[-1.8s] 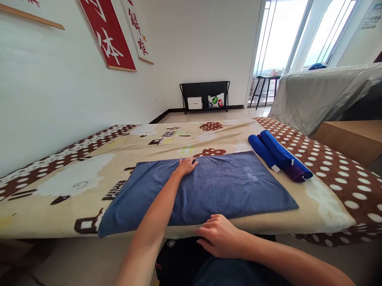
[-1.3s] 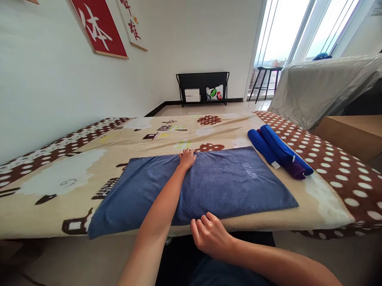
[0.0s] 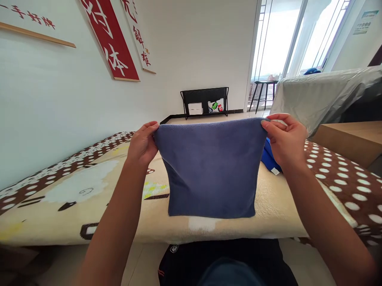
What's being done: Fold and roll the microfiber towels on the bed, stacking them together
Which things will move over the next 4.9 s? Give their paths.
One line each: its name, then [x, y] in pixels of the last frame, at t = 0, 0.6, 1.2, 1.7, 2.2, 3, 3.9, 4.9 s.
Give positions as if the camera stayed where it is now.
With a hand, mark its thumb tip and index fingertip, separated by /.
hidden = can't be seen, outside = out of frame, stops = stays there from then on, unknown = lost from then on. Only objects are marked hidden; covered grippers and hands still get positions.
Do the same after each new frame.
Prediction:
gray-blue microfiber towel: [212, 167] [207, 167] [207, 154] [205, 155] [208, 160] [209, 166] [197, 182] [214, 162]
left hand: [160, 126]/[156, 124] [154, 127]/[149, 128] [149, 126]/[146, 120] [139, 118]/[137, 116] [150, 129]/[146, 123] [157, 138]/[153, 134] [183, 149]/[179, 147] [132, 125]/[125, 119]
right hand: [263, 122]/[268, 118] [253, 117]/[255, 113] [252, 117]/[255, 106] [259, 104]/[258, 101] [257, 110]/[259, 108] [253, 121]/[257, 118] [205, 192]/[208, 183] [281, 112]/[282, 119]

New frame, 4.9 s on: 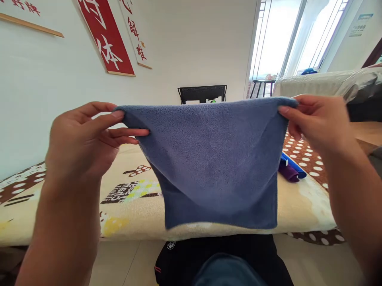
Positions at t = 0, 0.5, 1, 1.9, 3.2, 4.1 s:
gray-blue microfiber towel: hidden [200, 138] [210, 182] [213, 189] [211, 191] [210, 186]
left hand: [126, 120]/[118, 113] [157, 118]/[148, 120] [170, 210]/[171, 212] [176, 216]/[167, 221] [189, 158]/[186, 156] [191, 157]/[194, 152]
right hand: [281, 109]/[281, 116] [253, 110]/[253, 111] [257, 203]/[256, 203] [254, 206]/[262, 208] [220, 159]/[220, 158] [224, 154]/[224, 149]

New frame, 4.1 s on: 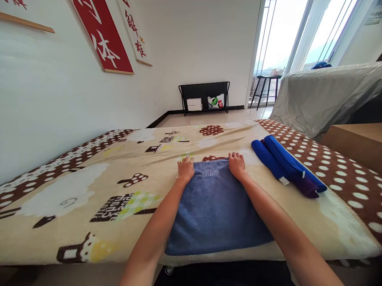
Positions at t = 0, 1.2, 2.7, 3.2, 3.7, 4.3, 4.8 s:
left hand: [192, 164]/[195, 158] [201, 175]/[198, 169] [169, 256]/[179, 248] [169, 255]/[178, 249] [169, 256]/[177, 249] [168, 256]/[176, 250] [171, 244]/[171, 238]
right hand: [229, 162]/[228, 155] [214, 176]/[216, 169] [269, 246]/[260, 233] [268, 246]/[259, 234] [269, 246]/[259, 233] [270, 242]/[262, 232] [269, 230]/[268, 229]

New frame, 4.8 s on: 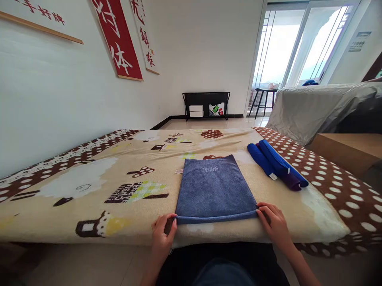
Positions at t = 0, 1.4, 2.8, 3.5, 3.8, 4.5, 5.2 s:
left hand: [175, 221]/[176, 217] [183, 219]/[181, 220] [176, 227]/[182, 217] [175, 225]/[180, 217] [175, 221]/[179, 214] [175, 221]/[182, 212] [184, 218]/[189, 206]
right hand: [258, 213]/[258, 213] [209, 236]/[200, 226] [259, 220]/[252, 211] [262, 216]/[258, 209] [259, 215]/[257, 208] [259, 213]/[255, 208] [249, 219]/[241, 206]

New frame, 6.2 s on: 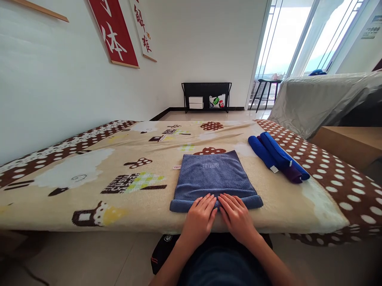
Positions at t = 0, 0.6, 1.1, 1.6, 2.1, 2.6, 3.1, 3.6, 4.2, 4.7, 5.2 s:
left hand: [214, 210]/[219, 200] [207, 206]/[211, 197] [190, 200]/[192, 195] [206, 197]/[204, 188] [177, 211]/[186, 201] [179, 206]/[186, 203] [195, 206]/[200, 197] [183, 206]/[186, 196] [193, 203]/[194, 193] [215, 206]/[218, 194] [185, 206]/[188, 196]
right hand: [223, 208]/[217, 198] [233, 203]/[227, 196] [240, 196]/[241, 189] [230, 193]/[229, 185] [254, 205]/[248, 197] [253, 201]/[247, 198] [240, 202]/[230, 193] [247, 199]/[244, 190] [239, 197]/[238, 188] [222, 202]/[215, 194] [245, 197]/[242, 190]

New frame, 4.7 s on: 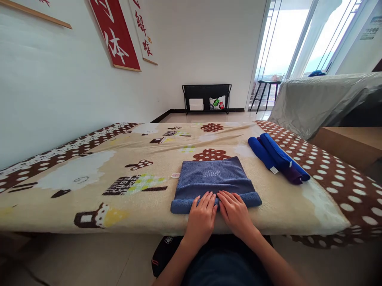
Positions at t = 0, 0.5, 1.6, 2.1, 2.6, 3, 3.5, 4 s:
left hand: [215, 207]/[218, 196] [186, 208]/[189, 197] [212, 196]/[215, 188] [181, 197]/[183, 188] [181, 213]/[191, 203] [184, 201]/[191, 196] [184, 198]/[189, 197] [202, 206]/[212, 195]
right hand: [222, 203]/[215, 195] [245, 198]/[243, 191] [215, 194]/[212, 189] [241, 191]/[240, 184] [252, 208]/[244, 198] [248, 197]/[241, 191] [246, 193]/[242, 193] [232, 204]/[220, 196]

